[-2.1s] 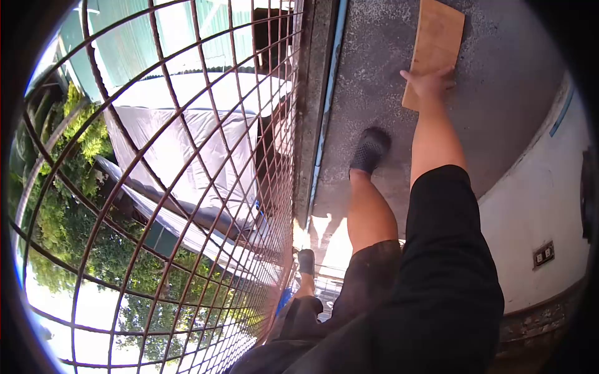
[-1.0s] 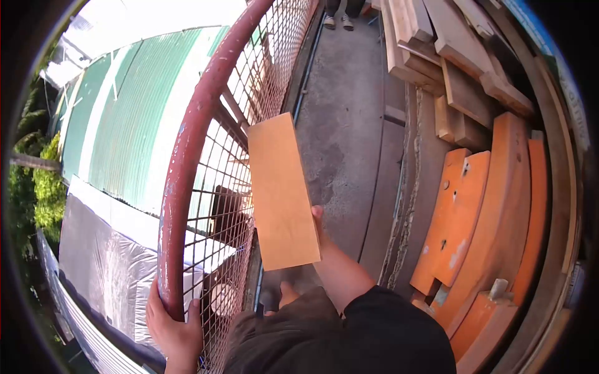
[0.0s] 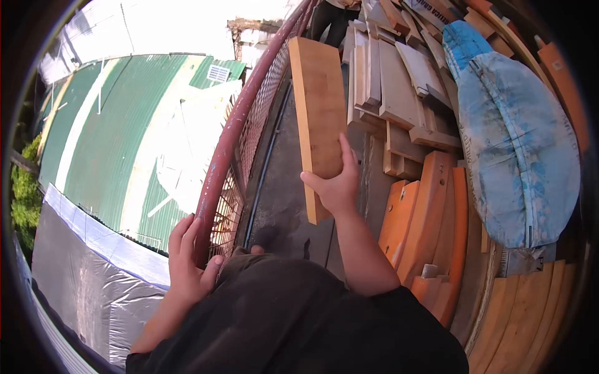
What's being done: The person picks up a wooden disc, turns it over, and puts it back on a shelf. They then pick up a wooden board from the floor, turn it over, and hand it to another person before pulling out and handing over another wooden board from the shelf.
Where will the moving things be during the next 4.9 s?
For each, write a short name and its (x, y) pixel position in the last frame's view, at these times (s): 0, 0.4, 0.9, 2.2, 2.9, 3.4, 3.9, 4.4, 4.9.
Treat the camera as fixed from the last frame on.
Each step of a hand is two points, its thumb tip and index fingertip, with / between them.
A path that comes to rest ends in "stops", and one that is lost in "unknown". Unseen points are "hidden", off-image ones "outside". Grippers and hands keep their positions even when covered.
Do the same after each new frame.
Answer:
light tan wooden board: (320, 122) (360, 129) (371, 131) (324, 100) stops
left hand: (217, 255)/(196, 218) (324, 95)/(318, 88) (348, 124)/(360, 122) (322, 102)/(341, 108) (309, 85)/(332, 93) stops
right hand: (307, 173)/(342, 133) (403, 155)/(348, 135) (359, 164)/(382, 143) (348, 166)/(361, 144) (353, 172)/(340, 162) (337, 175)/(322, 166) (336, 177)/(319, 167) (331, 180)/(311, 171) (329, 180)/(316, 167)

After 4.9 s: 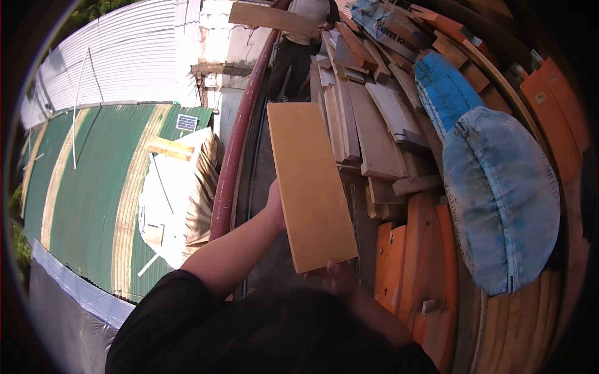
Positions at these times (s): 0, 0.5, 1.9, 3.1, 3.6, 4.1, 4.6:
light tan wooden board: (310, 187) (314, 179) (329, 170) (413, 126) (412, 123) (406, 114) (407, 111)
left hand: (291, 170)/(315, 170) (294, 167)/(317, 169) (276, 155)/(312, 164) (303, 166)/(317, 178) (308, 169)/(322, 182) (311, 173)/(322, 185) (306, 166)/(323, 176)
right hand: (329, 264)/(313, 249) (316, 264)/(314, 253) (343, 232)/(331, 221) (418, 168)/(431, 162) (415, 154)/(413, 139) (400, 133)/(402, 121) (324, 157)/(331, 140)

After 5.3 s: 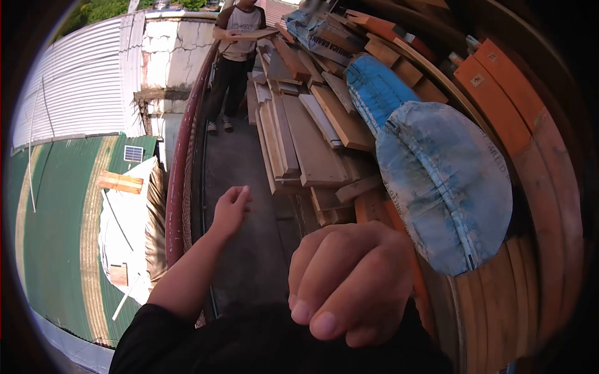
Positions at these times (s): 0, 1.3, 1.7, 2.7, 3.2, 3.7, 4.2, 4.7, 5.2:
left hand: (246, 187)/(250, 191) (260, 205)/(259, 202) (265, 211)/(262, 208) (249, 193)/(247, 194) (241, 193)/(239, 192) (233, 191)/(231, 192) (243, 191)/(241, 193) (244, 197)/(242, 201) (258, 206)/(252, 210)
right hand: (331, 341)/(312, 316) (216, 364)/(209, 356) (179, 236)/(195, 224) (175, 238)/(180, 220) (179, 235)/(182, 220) (181, 233)/(185, 222) (182, 233)/(186, 222) (184, 237)/(189, 225) (194, 244)/(197, 232)

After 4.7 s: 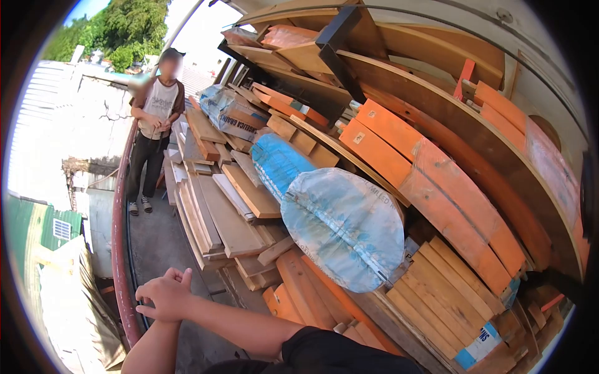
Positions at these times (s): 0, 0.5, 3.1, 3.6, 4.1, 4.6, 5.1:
left hand: (183, 272)/(181, 276) (198, 277)/(193, 281) unknown

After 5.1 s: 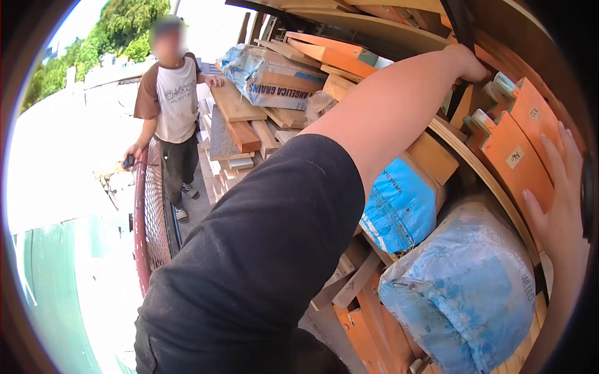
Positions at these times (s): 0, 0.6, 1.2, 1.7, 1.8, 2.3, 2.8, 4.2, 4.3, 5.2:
thick brown wooden board: (478, 97) (473, 97) (474, 104) (477, 110) (475, 112) (459, 93) (381, 35) (189, 140) (188, 141) (186, 106)
left hand: (489, 80)/(472, 76) (488, 99)/(477, 97) (491, 93)/(476, 88) (500, 93)/(479, 85) (501, 91)/(478, 82) (487, 69)/(465, 57) outside (158, 140)/(161, 142) (161, 137)/(163, 141) (153, 152)/(162, 161)
right hand: (548, 194)/(549, 136) (510, 155)/(504, 112) (485, 147)/(491, 124) (496, 164)/(505, 136) (499, 165)/(506, 137) (503, 167)/(511, 142) (501, 162)/(511, 138) (485, 160)/(489, 129) (485, 160)/(489, 129) (501, 162)/(503, 132)

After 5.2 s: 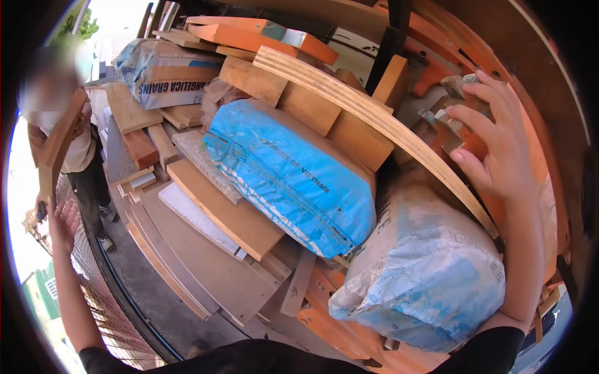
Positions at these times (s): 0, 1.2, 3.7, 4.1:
thick brown wooden board: (60, 142) (150, 1) hidden hidden
left hand: (53, 199)/(66, 204) (103, 274)/(93, 270) (130, 210)/(129, 200) (395, 247)/(409, 143)
right hand: (457, 148)/(461, 114) (458, 150)/(465, 117) (547, 278)/(544, 281) (548, 279)/(540, 282)

